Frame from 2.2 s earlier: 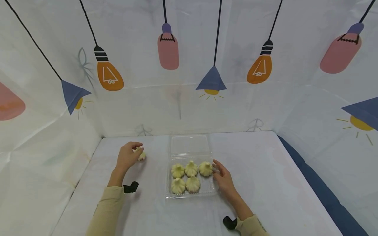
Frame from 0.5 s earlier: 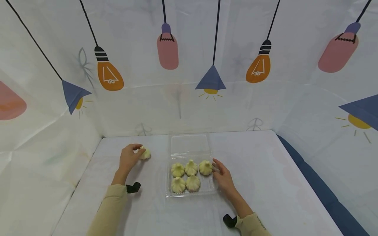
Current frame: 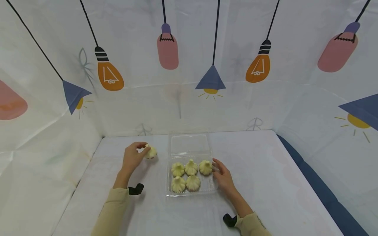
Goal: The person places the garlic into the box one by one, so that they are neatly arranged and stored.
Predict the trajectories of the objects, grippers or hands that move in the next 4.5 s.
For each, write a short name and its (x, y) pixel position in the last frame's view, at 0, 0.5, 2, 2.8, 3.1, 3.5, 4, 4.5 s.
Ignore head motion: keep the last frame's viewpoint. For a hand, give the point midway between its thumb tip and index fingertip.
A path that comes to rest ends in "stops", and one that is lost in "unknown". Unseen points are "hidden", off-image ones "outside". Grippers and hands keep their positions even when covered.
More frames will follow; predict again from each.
white garlic bulb: (151, 153) (159, 154) (188, 165) (203, 173) (205, 175) (208, 178) (209, 182) (209, 182)
left hand: (148, 147) (156, 149) (184, 161) (203, 170) (205, 172) (208, 176) (210, 178) (211, 180)

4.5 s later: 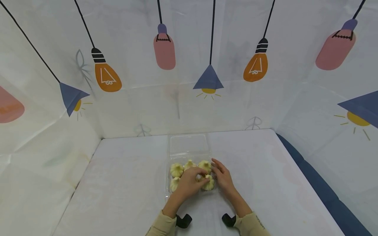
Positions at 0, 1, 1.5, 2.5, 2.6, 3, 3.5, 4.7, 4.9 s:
white garlic bulb: (208, 183) (207, 186) (200, 182) stops
clear plastic clamshell box: (190, 169) (190, 169) (190, 169) (190, 169) (190, 169) (190, 169) (190, 169) (188, 162) (187, 159)
left hand: (210, 180) (210, 181) (207, 177) (174, 161) (171, 159) (165, 152) (165, 153) (164, 148) (163, 146)
right hand: (214, 165) (214, 165) (214, 165) (222, 157) (222, 156) (219, 152) (214, 150) (209, 143) (208, 140)

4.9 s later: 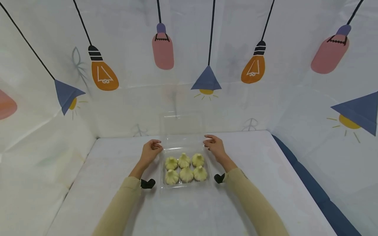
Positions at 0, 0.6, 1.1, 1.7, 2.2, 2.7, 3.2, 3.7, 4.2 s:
clear plastic clamshell box: (184, 159) (183, 159) (183, 164) stops
left hand: (160, 147) (158, 146) (155, 150) (158, 148) (159, 148) (158, 157) (157, 168) (157, 177) (158, 174)
right hand: (205, 140) (205, 141) (206, 144) (206, 145) (207, 149) (208, 153) (209, 166) (210, 172) (209, 172)

